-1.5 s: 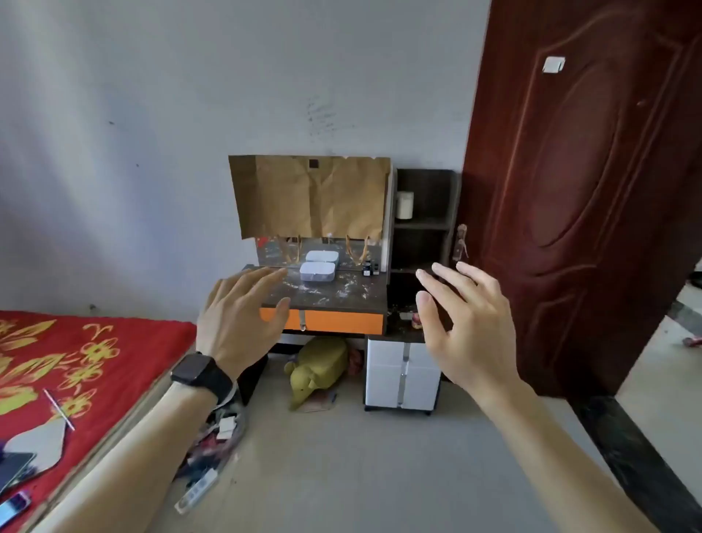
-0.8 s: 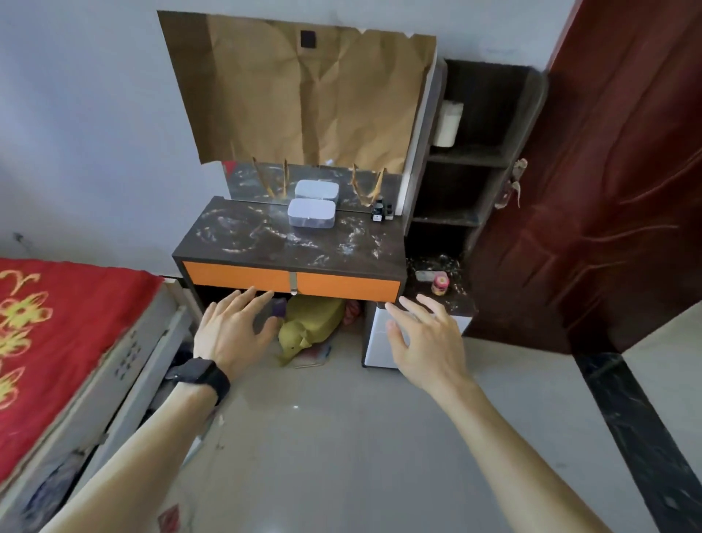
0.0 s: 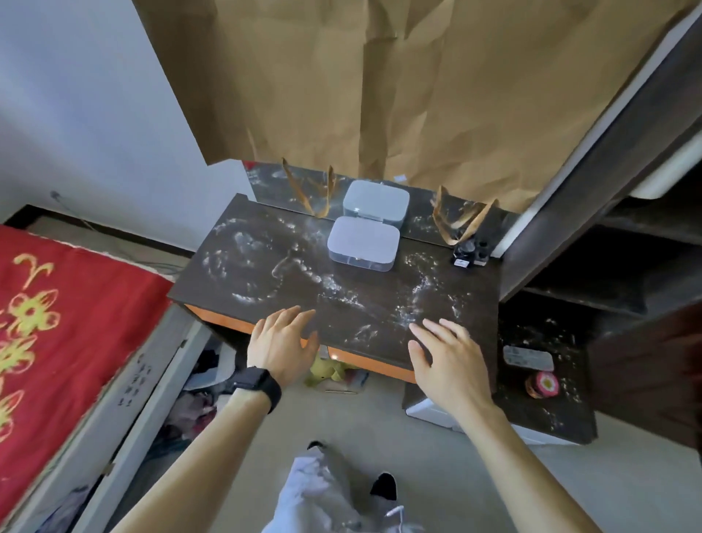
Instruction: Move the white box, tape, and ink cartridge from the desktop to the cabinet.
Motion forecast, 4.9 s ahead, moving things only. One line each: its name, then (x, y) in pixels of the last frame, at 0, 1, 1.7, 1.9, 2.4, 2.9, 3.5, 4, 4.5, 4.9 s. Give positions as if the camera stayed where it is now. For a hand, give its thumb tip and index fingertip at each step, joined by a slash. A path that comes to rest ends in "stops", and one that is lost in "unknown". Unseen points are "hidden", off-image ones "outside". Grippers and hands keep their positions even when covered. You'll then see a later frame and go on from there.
white rounded box: (363, 242) (363, 235) (506, 289) (581, 315) (578, 270) (599, 263) stops
pink tape roll stack: (542, 385) (542, 385) (542, 385) (542, 385) (542, 385) (542, 385) (542, 385) (540, 381) (598, 381) (688, 346)
flat translucent cartridge pack: (529, 358) (529, 358) (529, 358) (529, 358) (529, 358) (529, 358) (529, 358) (532, 356) (529, 364) (569, 329)
left hand: (312, 334)/(311, 311) (343, 235)/(335, 237) (464, 271)/(461, 254) (554, 237)/(571, 187) (579, 218)/(638, 175) (531, 287)/(521, 276) (544, 388)/(535, 375) (523, 368)/(518, 342) (533, 361)/(518, 357) (570, 316)/(561, 330)
right hand: (417, 344)/(414, 331) (388, 241)/(383, 243) (537, 320)/(546, 318) (617, 343)/(622, 342) (620, 279)/(622, 286) (633, 316)/(631, 305) (611, 408)/(595, 396) (541, 392)/(540, 363) (594, 391)/(600, 364) (672, 353)/(681, 328)

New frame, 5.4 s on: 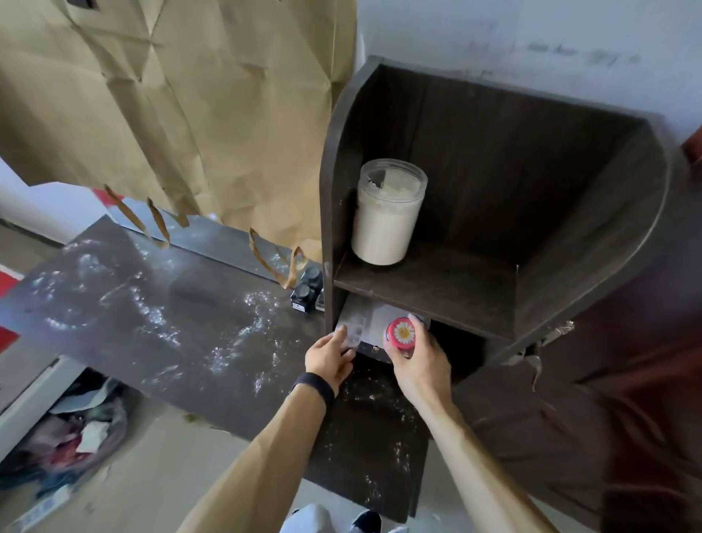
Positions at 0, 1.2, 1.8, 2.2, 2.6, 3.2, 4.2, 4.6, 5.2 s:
pink tape roll stack: (401, 333) (378, 321) stops
black ink bottle: (303, 297) (303, 297) (306, 291) (292, 315) (213, 322) (264, 351) (392, 343) (448, 340) (448, 340)
small clear bottle with black cap: (320, 301) (320, 301) (320, 301) (320, 301) (322, 298) (311, 373) (479, 519) (437, 385) (429, 361)
left hand: (346, 325)/(347, 334) (278, 371)/(279, 358) (302, 311)/(309, 283) (288, 320)/(293, 298) (213, 325)/(211, 304) (261, 363)/(268, 337) (455, 367)/(461, 333) (359, 388)/(385, 352) (325, 328)/(345, 275)
right hand: (387, 340)/(409, 319) (318, 392)/(319, 375) (278, 380)/(305, 362) (281, 359)/(304, 347) (306, 300)/(332, 311) (303, 378)/(315, 384) (449, 509)/(457, 513) (425, 382)/(441, 391) (426, 364)/(443, 380)

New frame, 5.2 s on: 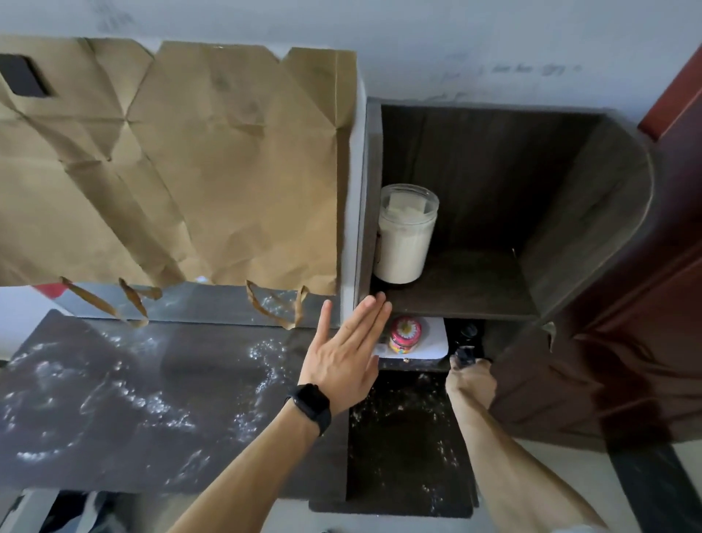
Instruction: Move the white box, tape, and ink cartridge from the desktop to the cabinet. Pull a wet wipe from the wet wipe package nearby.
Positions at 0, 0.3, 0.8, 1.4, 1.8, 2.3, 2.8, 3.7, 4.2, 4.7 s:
left hand: (372, 357)/(379, 302) (370, 359)/(379, 301) (404, 441)/(421, 389) outside unknown
right hand: (454, 360)/(472, 370) (454, 352)/(471, 363) (471, 459)/(473, 445) outside unknown

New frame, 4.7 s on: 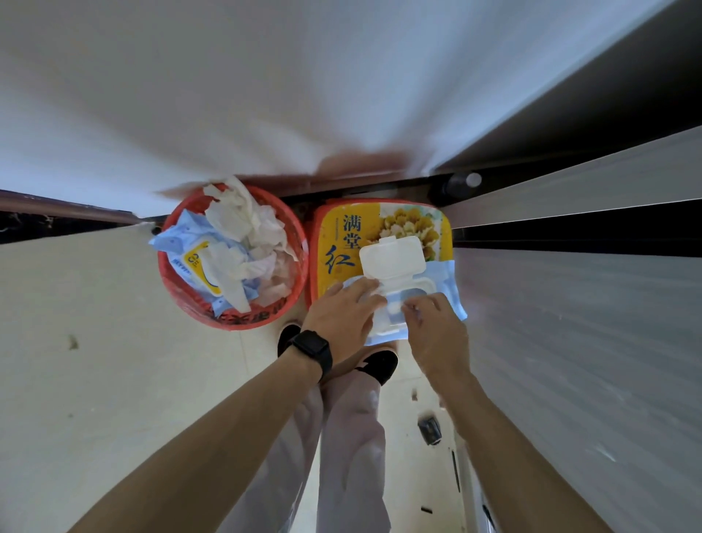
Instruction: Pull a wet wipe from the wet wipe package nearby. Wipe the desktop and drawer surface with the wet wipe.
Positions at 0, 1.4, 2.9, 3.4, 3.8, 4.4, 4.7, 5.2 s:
blue wet wipe package: (404, 300) (402, 305) (405, 299) (431, 283) (431, 283) hidden hidden hidden
white wet wipe: hidden (507, 379) (441, 434) outside hidden hidden hidden hidden
left hand: (370, 310)/(383, 298) (368, 353)/(367, 307) (391, 348)/(419, 313) unknown
right hand: (412, 308)/(409, 313) (607, 412)/(593, 415) (474, 429)/(466, 432) unknown

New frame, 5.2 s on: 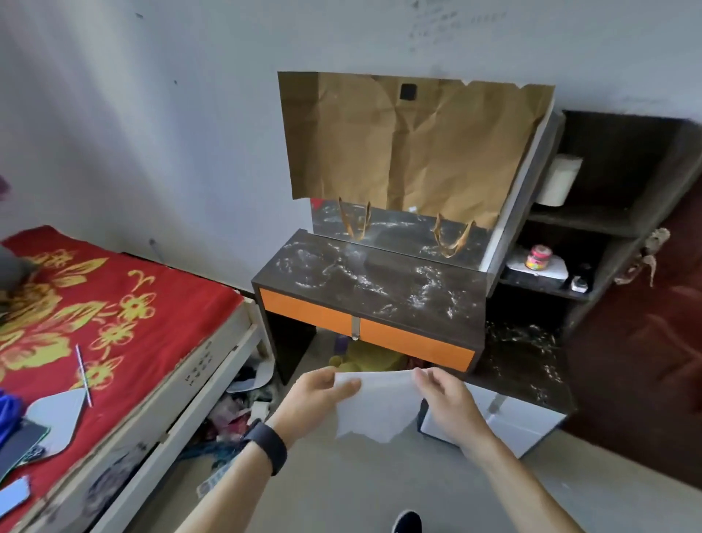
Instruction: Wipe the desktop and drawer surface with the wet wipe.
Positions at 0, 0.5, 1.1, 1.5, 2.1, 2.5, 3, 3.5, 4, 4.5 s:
white wet wipe: (377, 403) (334, 302) (305, 267) (282, 260) (261, 259) (295, 261) (296, 254) (323, 241) (350, 243) (344, 241)
left hand: (360, 380)/(351, 391) (324, 310)/(327, 291) (294, 270)/(297, 260) (270, 267)/(263, 269) (254, 292)/(251, 273) (250, 297)/(253, 283) (257, 281)/(256, 275) (266, 261)/(265, 259) stops
right hand: (414, 371)/(412, 391) (341, 318)/(340, 294) (317, 269)/(317, 262) (293, 249)/(300, 255) (255, 266)/(262, 264) (285, 275)/(295, 265) (286, 267)/(296, 257) (306, 249)/(323, 245) (334, 245)/(351, 244) (330, 248)/(345, 243)

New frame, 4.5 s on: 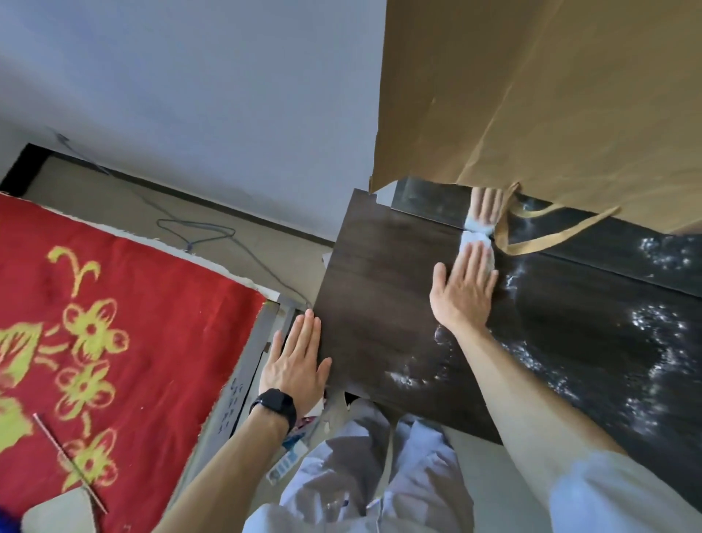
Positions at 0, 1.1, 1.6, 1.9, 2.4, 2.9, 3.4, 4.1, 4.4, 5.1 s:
white wet wipe: (476, 248) (496, 309) (371, 347) (488, 366) (484, 376) (300, 362) (476, 340) (443, 280) (574, 318) (513, 274)
left hand: (330, 353)/(315, 316) (319, 380)/(312, 345) (308, 407)/(302, 365) (309, 409)/(302, 365) (304, 413)/(308, 366) (272, 403)/(276, 359) (366, 372)/(365, 334) (376, 348)/(377, 313) (398, 331)/(401, 297) (404, 331)/(404, 295)
right hand: (444, 267)/(476, 247) (459, 327)/(490, 309) (354, 390)/(367, 350) (442, 383)/(479, 367) (453, 402)/(480, 376) (303, 401)/(297, 362) (439, 356)/(474, 337) (422, 312)/(439, 279) (527, 316)/(565, 315) (480, 287)/(511, 273)

